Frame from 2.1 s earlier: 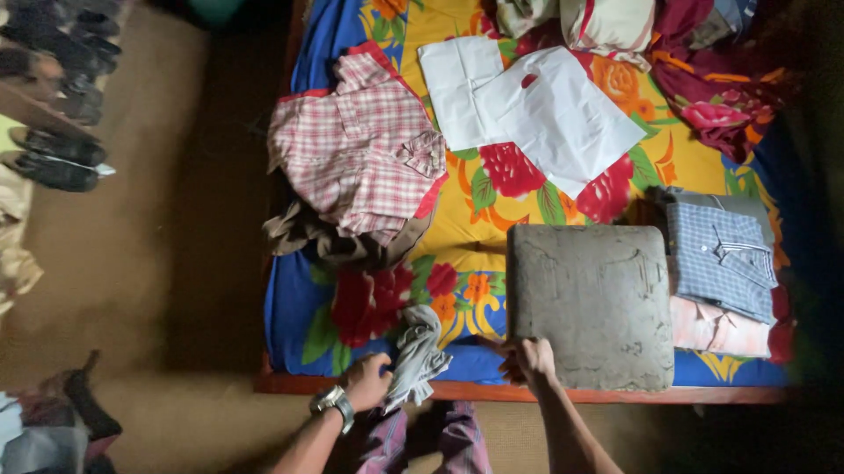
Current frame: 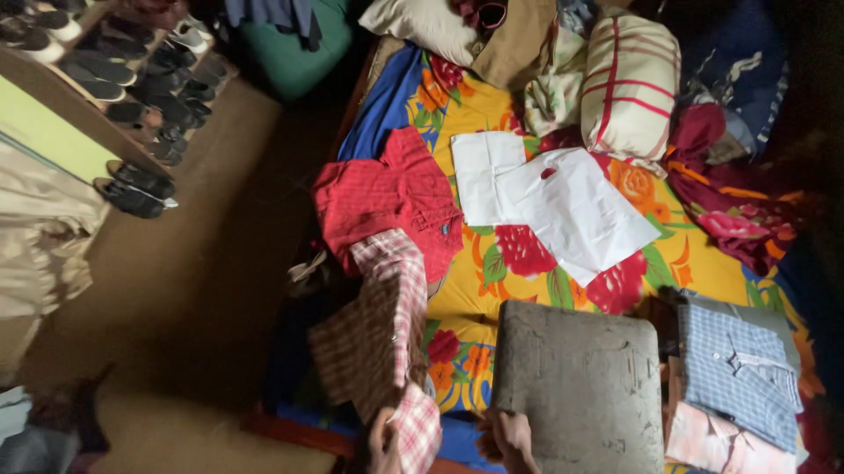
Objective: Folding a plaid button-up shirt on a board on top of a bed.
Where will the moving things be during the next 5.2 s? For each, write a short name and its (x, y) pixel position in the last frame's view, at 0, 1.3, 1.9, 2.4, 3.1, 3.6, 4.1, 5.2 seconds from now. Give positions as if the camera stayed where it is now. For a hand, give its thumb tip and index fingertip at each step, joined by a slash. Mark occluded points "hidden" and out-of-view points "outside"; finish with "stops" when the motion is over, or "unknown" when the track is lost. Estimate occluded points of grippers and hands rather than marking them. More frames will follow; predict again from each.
pink and white plaid button-up shirt: (382, 336) outside outside outside outside outside outside outside
left hand: (394, 418)/(386, 403) outside outside outside outside outside outside outside
right hand: (488, 446)/(486, 465) outside outside outside outside outside outside outside

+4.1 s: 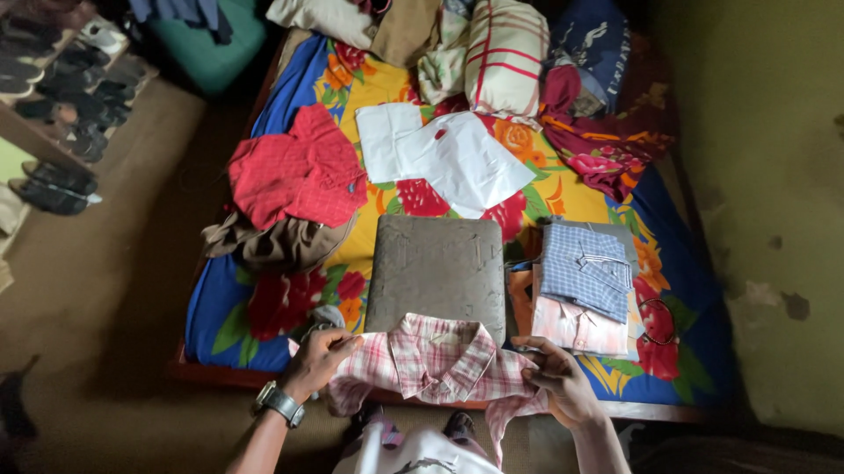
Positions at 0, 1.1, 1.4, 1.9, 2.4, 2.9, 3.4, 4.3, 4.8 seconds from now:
pink and white plaid button-up shirt: (435, 369) (441, 363) (438, 366) (426, 374) (426, 380) (427, 326) (430, 278) stops
left hand: (360, 341)/(349, 353) (360, 356)/(355, 358) (354, 360)/(351, 365) (343, 360)/(339, 367) (337, 367)/(333, 372) (339, 283)/(339, 284) (389, 314)/(385, 275) (407, 342)/(391, 305) (427, 284)/(445, 259)
right hand: (523, 374)/(516, 343) (540, 357)/(532, 344) (530, 363)/(522, 357) (522, 373)/(516, 362) (524, 381)/(515, 376) (530, 308)/(525, 299) (458, 317)/(471, 282) (445, 357)/(459, 295) (441, 356)/(458, 295)

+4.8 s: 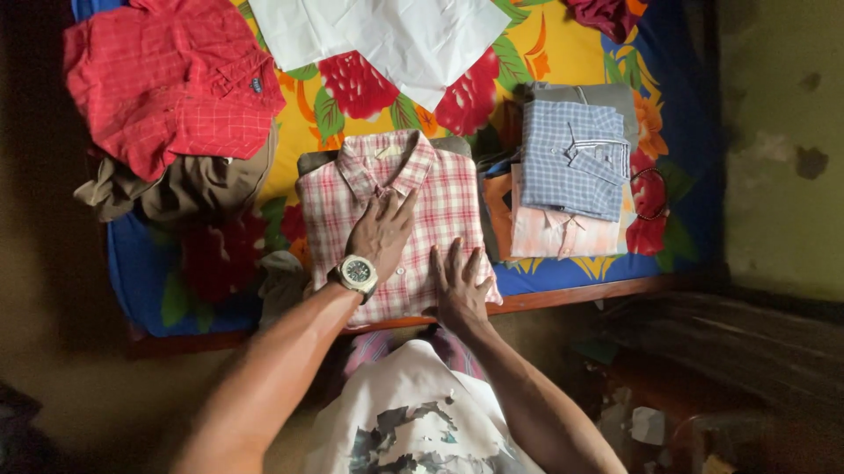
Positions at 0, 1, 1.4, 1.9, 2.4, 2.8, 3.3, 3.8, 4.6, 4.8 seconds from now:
left hand: (394, 244)/(413, 208) (380, 227)/(384, 201) (381, 267)/(384, 206) (381, 305)/(376, 263) (387, 332)/(384, 299) (381, 360)/(377, 330) (376, 289)/(383, 258) (381, 234)/(393, 191) (396, 229)/(385, 189) (397, 231)/(386, 190)
right hand: (422, 317)/(434, 247) (420, 318)/(434, 249) (420, 318)/(434, 249) (421, 323)/(434, 250) (419, 257)/(428, 241) (406, 203)/(413, 209) (413, 198)/(413, 200) (406, 193)/(405, 197) (420, 207)/(424, 201) (431, 201)/(430, 201)

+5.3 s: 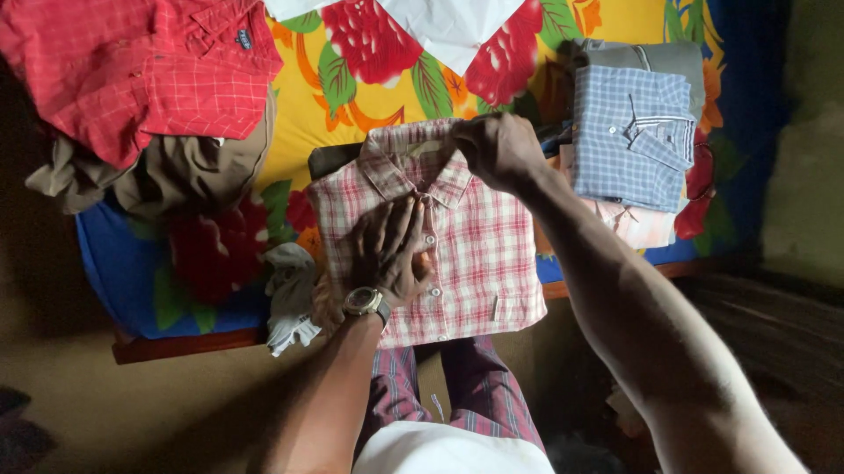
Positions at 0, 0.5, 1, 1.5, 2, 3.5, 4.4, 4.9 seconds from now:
pink and white plaid button-up shirt: (429, 240) (425, 240) (425, 242) (423, 243) (417, 244) (428, 264) (414, 300) (433, 330)
left hand: (420, 257)/(418, 206) (422, 257)/(418, 207) (422, 260)/(418, 207) (419, 258)/(415, 208) (414, 260)/(412, 206) (408, 136)/(397, 131) (370, 188)/(340, 150) (336, 383)/(308, 359)
right hand: (458, 134)/(454, 136) (455, 133)/(456, 134) (463, 134)/(460, 138) (503, 166)/(499, 173) (470, 205)/(470, 210) (419, 190)/(419, 190) (572, 453)/(566, 450) unknown

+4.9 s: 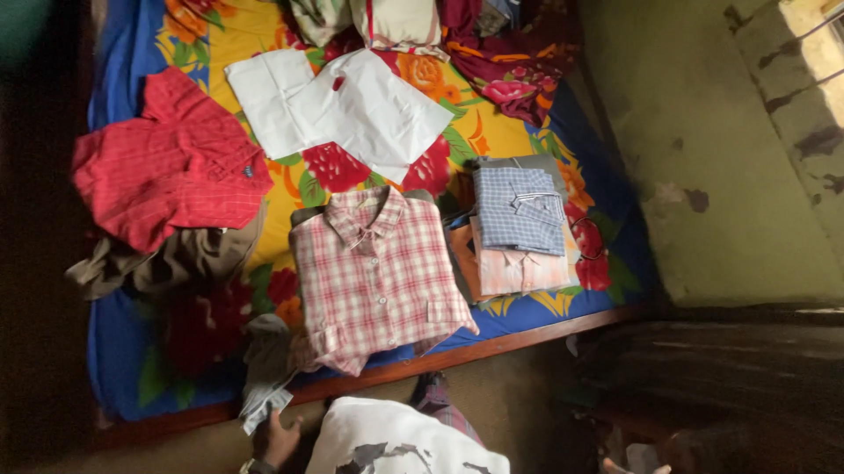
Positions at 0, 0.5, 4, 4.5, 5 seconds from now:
pink and white plaid button-up shirt: (378, 279) (378, 279) (387, 269) (380, 269) (385, 261)
left hand: (309, 404)/(281, 389) (298, 380)/(295, 374) unknown

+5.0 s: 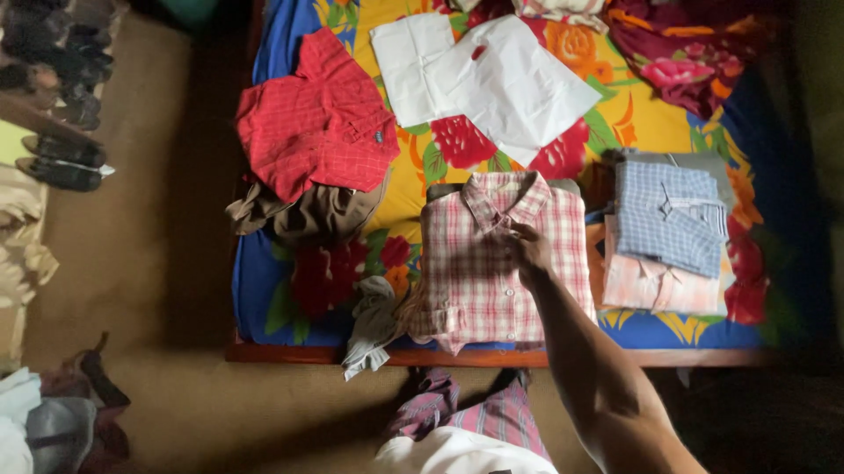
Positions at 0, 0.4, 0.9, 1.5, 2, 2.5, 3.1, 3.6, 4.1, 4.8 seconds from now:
left hand: (346, 451)/(342, 452) (416, 280)/(410, 283) (488, 217)/(473, 225) (476, 224)/(470, 234) (471, 234)/(473, 222) (471, 215)/(485, 212) (478, 206)/(489, 200) (486, 207)/(495, 204) (483, 203)/(492, 201) (488, 215)/(491, 199)
right hand: (507, 236)/(506, 226) (489, 256)/(496, 228) (482, 274)/(484, 234) (496, 236)/(488, 231) (506, 217)/(496, 201) (519, 213)/(495, 201) (500, 206)/(490, 194) (493, 204)/(497, 216) (491, 206)/(491, 207) (495, 215)/(496, 210)

